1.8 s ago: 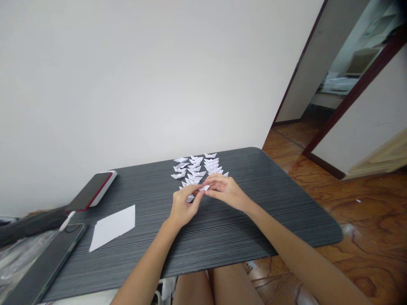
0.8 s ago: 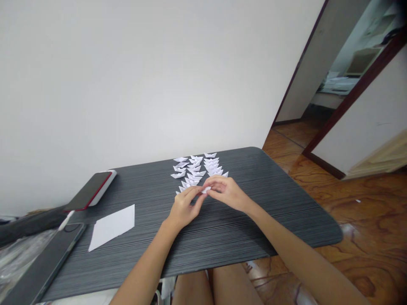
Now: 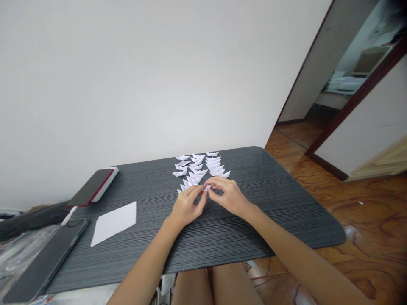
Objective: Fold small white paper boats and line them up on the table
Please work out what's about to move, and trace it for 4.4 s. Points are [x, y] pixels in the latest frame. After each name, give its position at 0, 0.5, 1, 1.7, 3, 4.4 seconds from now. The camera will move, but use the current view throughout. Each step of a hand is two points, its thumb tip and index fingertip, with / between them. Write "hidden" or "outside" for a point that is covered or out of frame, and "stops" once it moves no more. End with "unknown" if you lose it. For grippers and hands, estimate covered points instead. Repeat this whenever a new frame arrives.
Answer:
left hand: [205, 195]/[208, 188] [203, 191]/[207, 185] [206, 188]/[209, 184] [206, 187]/[209, 185] [203, 190]/[206, 193] [195, 184]/[199, 186]

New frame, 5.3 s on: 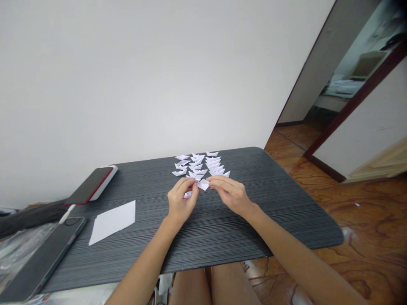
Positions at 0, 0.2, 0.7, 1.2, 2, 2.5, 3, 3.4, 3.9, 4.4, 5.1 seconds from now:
small white paper boat: [203, 185] [204, 184] [204, 186] [206, 185] [203, 185] [205, 185] [205, 189] [203, 189] [205, 183] [204, 185] [188, 174]
left hand: [197, 186]/[200, 185] [196, 185]/[198, 184] [205, 192]/[208, 181] [203, 186]/[204, 179] [206, 190]/[205, 182] [206, 190]/[207, 187] [204, 187]/[206, 192] [207, 191]/[207, 196] [199, 183]/[200, 184] [199, 186]/[202, 186] [147, 170]/[152, 169]
right hand: [215, 187]/[206, 186] [216, 185]/[208, 185] [215, 184]/[209, 184] [209, 190]/[205, 183] [211, 188]/[207, 189] [207, 187]/[207, 184] [207, 186]/[209, 194] [205, 190]/[205, 193] [212, 182]/[206, 182] [213, 185]/[209, 186] [182, 177]/[182, 177]

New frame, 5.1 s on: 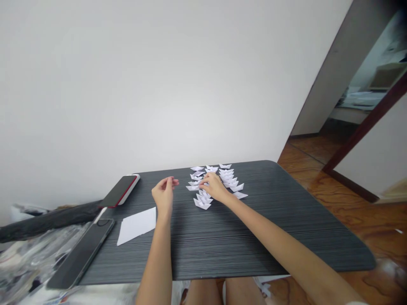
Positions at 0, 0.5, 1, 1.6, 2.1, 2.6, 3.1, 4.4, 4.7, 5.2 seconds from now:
white paper sheet: [137, 225] [137, 225] [137, 225] [137, 225] [146, 219] [138, 216] [175, 209] [190, 197] [190, 199] [108, 184]
left hand: [170, 178]/[174, 178] [162, 206]/[164, 199] [145, 230]/[145, 220] [150, 226]/[150, 211] [150, 225]/[145, 212] [137, 207]/[137, 201] [175, 198]/[176, 191] [185, 201]/[191, 199] [188, 204]/[192, 201] [91, 199]/[88, 197]
right hand: [199, 186]/[199, 186] [200, 186]/[199, 184] [220, 179]/[218, 179] [234, 185]/[230, 184] [236, 187]/[233, 187] [233, 187]/[229, 188] [181, 205]/[179, 206] [192, 201]/[189, 197] [188, 203]/[191, 201] [158, 213]/[158, 217]

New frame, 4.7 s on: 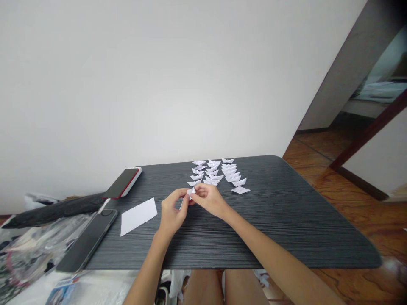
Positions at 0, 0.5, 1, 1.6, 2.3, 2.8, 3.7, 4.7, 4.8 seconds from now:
white paper sheet: [191, 192] [108, 176] [179, 168] [218, 176] [216, 184] [215, 188] [219, 187] stops
white paper sheet: hidden [142, 204] [142, 215] stops
left hand: [189, 198]/[193, 194] [92, 190]/[88, 189] [166, 167]/[166, 167] [202, 163]/[214, 170] [213, 181]/[215, 170] [216, 180]/[217, 176] [216, 179]/[214, 177] [213, 176]/[211, 176] [212, 176]/[210, 175]
right hand: [189, 196]/[191, 195] [159, 205]/[159, 209] [190, 176]/[184, 172] [222, 172]/[214, 166] [221, 184]/[215, 175] [221, 183]/[222, 182] [224, 180]/[226, 180] [220, 182]/[219, 184] [221, 182]/[221, 185]

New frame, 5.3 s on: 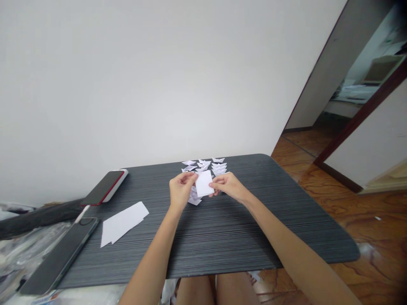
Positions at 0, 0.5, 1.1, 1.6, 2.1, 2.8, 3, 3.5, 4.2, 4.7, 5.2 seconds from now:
white paper sheet: [204, 184] [197, 181] [207, 180] [209, 182] [209, 183] [209, 188] stops
left hand: [198, 175]/[196, 175] [189, 173]/[189, 173] [203, 181]/[201, 177] [206, 185]/[207, 182] [212, 184]/[211, 179] [210, 183]/[212, 180] [210, 183]/[210, 180] [210, 184]/[210, 181] [208, 183]/[208, 181] stops
right hand: [209, 185]/[209, 188] [211, 193]/[207, 190] [214, 179]/[208, 176] [215, 181]/[210, 181] [214, 181]/[213, 176] [215, 182]/[213, 183] [215, 182]/[214, 183] [215, 182]/[214, 183] [210, 181]/[212, 181] [211, 181]/[211, 179] [212, 178]/[212, 178]

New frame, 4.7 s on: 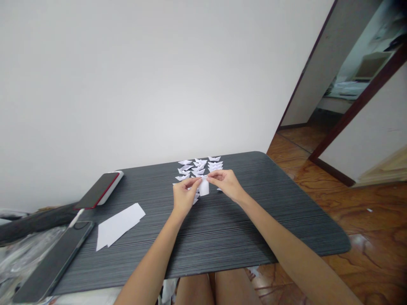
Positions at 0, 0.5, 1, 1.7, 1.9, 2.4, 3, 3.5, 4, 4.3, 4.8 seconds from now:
white paper sheet: [204, 186] [206, 187] [204, 187] [192, 180] [198, 184] [204, 178] [203, 181] [204, 174] [207, 179] stops
left hand: [201, 181]/[202, 179] [202, 182]/[203, 179] [202, 181]/[201, 181] [186, 174]/[185, 174] [197, 179]/[197, 179] [208, 182]/[209, 186] [212, 186]/[211, 194] [201, 179]/[202, 186] [201, 178]/[203, 183] [199, 177]/[203, 183] [200, 178]/[201, 187]
right hand: [206, 180]/[207, 178] [208, 177]/[208, 177] [203, 185]/[207, 184] [207, 189]/[201, 176] [206, 184]/[200, 181] [208, 179]/[209, 180] [204, 180]/[207, 184] [209, 175]/[211, 178] [206, 181]/[200, 171] [207, 181]/[200, 175] [205, 182]/[201, 181]

